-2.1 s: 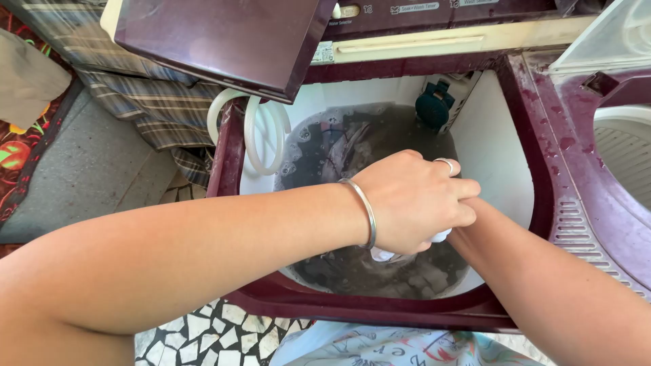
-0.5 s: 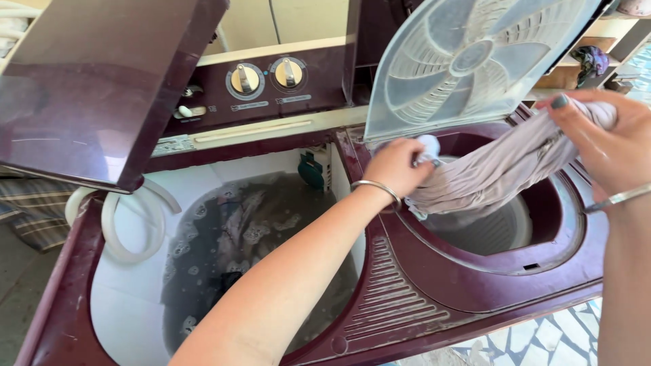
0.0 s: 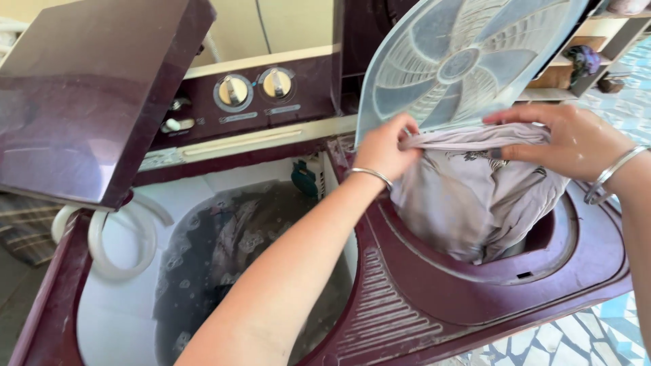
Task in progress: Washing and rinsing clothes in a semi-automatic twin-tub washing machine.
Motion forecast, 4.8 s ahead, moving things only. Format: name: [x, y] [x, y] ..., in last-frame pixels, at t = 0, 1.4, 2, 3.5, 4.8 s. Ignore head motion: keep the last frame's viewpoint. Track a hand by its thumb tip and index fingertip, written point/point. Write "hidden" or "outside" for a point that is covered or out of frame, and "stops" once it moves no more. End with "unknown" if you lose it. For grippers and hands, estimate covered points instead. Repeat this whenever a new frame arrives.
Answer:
white cloth with blue stripes: hidden hidden hidden [250, 224] [228, 209]
left hand: [422, 155]/[419, 133] [271, 248]/[276, 237] [269, 274]/[277, 267] [224, 251]/[212, 195] [199, 170]/[214, 156]
right hand: [498, 150]/[488, 122] [292, 252]/[285, 253] [298, 254]/[296, 245] [248, 219]/[247, 197] [250, 171]/[219, 196]

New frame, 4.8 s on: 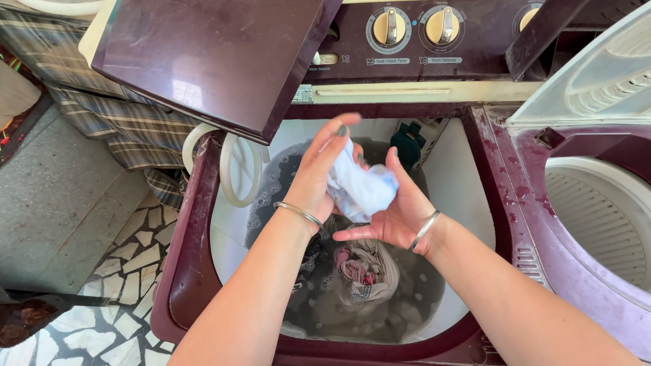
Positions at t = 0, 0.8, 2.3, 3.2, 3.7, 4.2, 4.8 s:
white cloth with blue stripes: [358, 188] [371, 211] [387, 200] [405, 206] [406, 203] [439, 196] outside
left hand: [343, 137]/[354, 121] [389, 179]/[402, 177] [394, 188]/[397, 181] [396, 200]/[397, 185] [395, 174]/[391, 163] [379, 182]/[372, 147] [450, 108]/[450, 88]
right hand: [394, 148]/[340, 167] [345, 233]/[344, 229] [371, 223]/[375, 201] [450, 178]/[450, 171] [443, 200]/[432, 199] [523, 173]/[510, 168] outside

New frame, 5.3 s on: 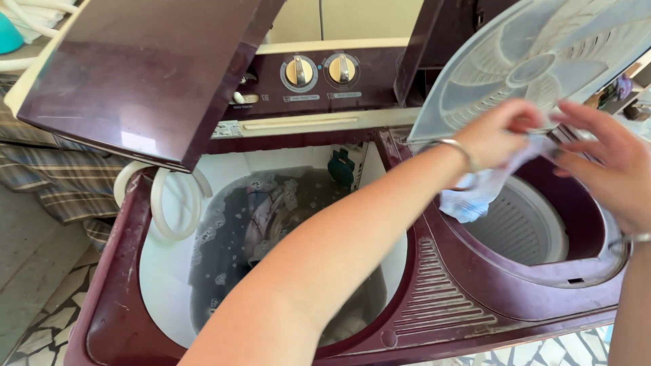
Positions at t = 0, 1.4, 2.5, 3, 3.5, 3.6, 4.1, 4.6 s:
white cloth with blue stripes: [488, 178] [547, 192] hidden hidden hidden hidden hidden hidden
plain white garment: [325, 277] [325, 277] [325, 277] [325, 277] [307, 263] [302, 252] [286, 220] [301, 220]
left hand: [527, 141]/[540, 119] [484, 162]/[489, 135] [288, 217]/[291, 208] [306, 255]/[323, 245] [284, 245]/[295, 236] [284, 240]/[290, 230] [267, 207]/[264, 201] [249, 219]/[244, 204]

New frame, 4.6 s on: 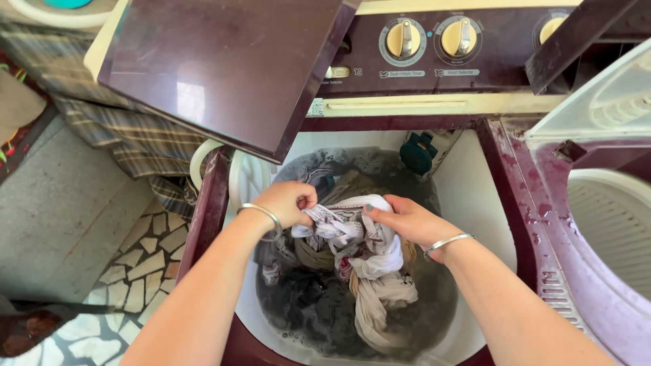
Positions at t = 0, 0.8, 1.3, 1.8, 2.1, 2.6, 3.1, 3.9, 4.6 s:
plain white garment: [374, 236] [378, 221] [385, 231] [385, 227] [404, 226] [403, 211] [412, 198] [425, 200] [438, 167]
lilac patterned cloth: [323, 224] [319, 243] [317, 241] [319, 235] [352, 226] [315, 236] stops
left hand: [309, 223]/[304, 205] [358, 206]/[357, 190] [340, 208]/[341, 201] [382, 216]/[385, 218] [357, 197]/[356, 201] [363, 220]/[360, 174] [387, 195]/[384, 185] [376, 211]/[371, 170] [389, 209]/[381, 179]
right hand: [367, 211]/[365, 213] [383, 214]/[376, 193] [403, 213]/[396, 212] [392, 214]/[385, 192] [406, 206]/[399, 194] [410, 198]/[410, 186] [423, 178]/[422, 164] [414, 189]/[409, 172] [501, 141]/[470, 130]

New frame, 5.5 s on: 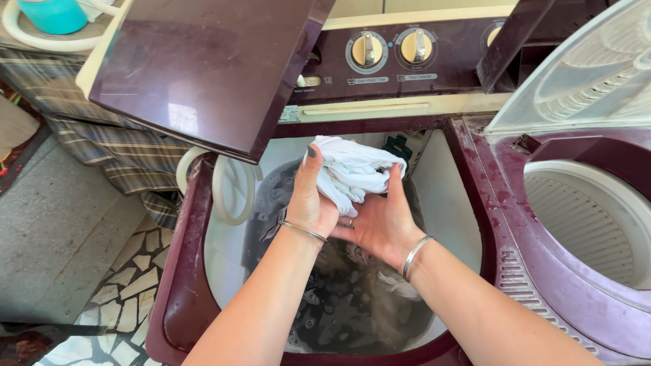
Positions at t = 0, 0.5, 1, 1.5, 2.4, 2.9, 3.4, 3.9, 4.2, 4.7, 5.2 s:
plain white garment: [354, 171] [379, 174] [337, 198] [360, 184] [375, 187] [392, 225] [390, 257] [374, 272] hidden hidden hidden
left hand: [311, 152]/[339, 141] [335, 167]/[344, 155] [302, 155]/[349, 167] [333, 156]/[340, 155] [398, 180]/[378, 173] [398, 234]/[396, 222] [390, 262]/[391, 257] [379, 294]/[377, 292] [379, 309]/[376, 306] [385, 310]/[381, 308] [385, 316]/[381, 315]
right hand: [399, 159]/[336, 172] [440, 138]/[390, 139] [338, 203]/[336, 193] [377, 160]/[376, 158] [374, 167]/[355, 172] [378, 190]/[360, 183] [361, 204]/[346, 206] [336, 243]/[328, 236] [326, 246]/[320, 249] [331, 256]/[323, 253] [329, 260]/[321, 260]

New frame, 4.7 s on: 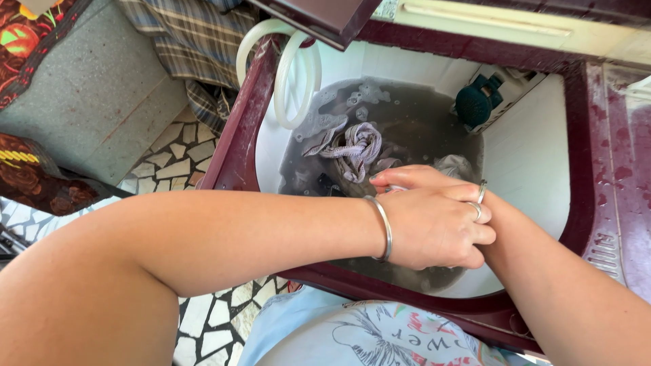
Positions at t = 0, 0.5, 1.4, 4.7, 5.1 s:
plain white garment: hidden hidden [394, 144] outside outside
left hand: [454, 259]/[450, 257] [453, 265]/[448, 263] [374, 126]/[363, 113] outside outside
right hand: [389, 193]/[377, 189] [388, 196]/[374, 195] [417, 150]/[410, 126] unknown

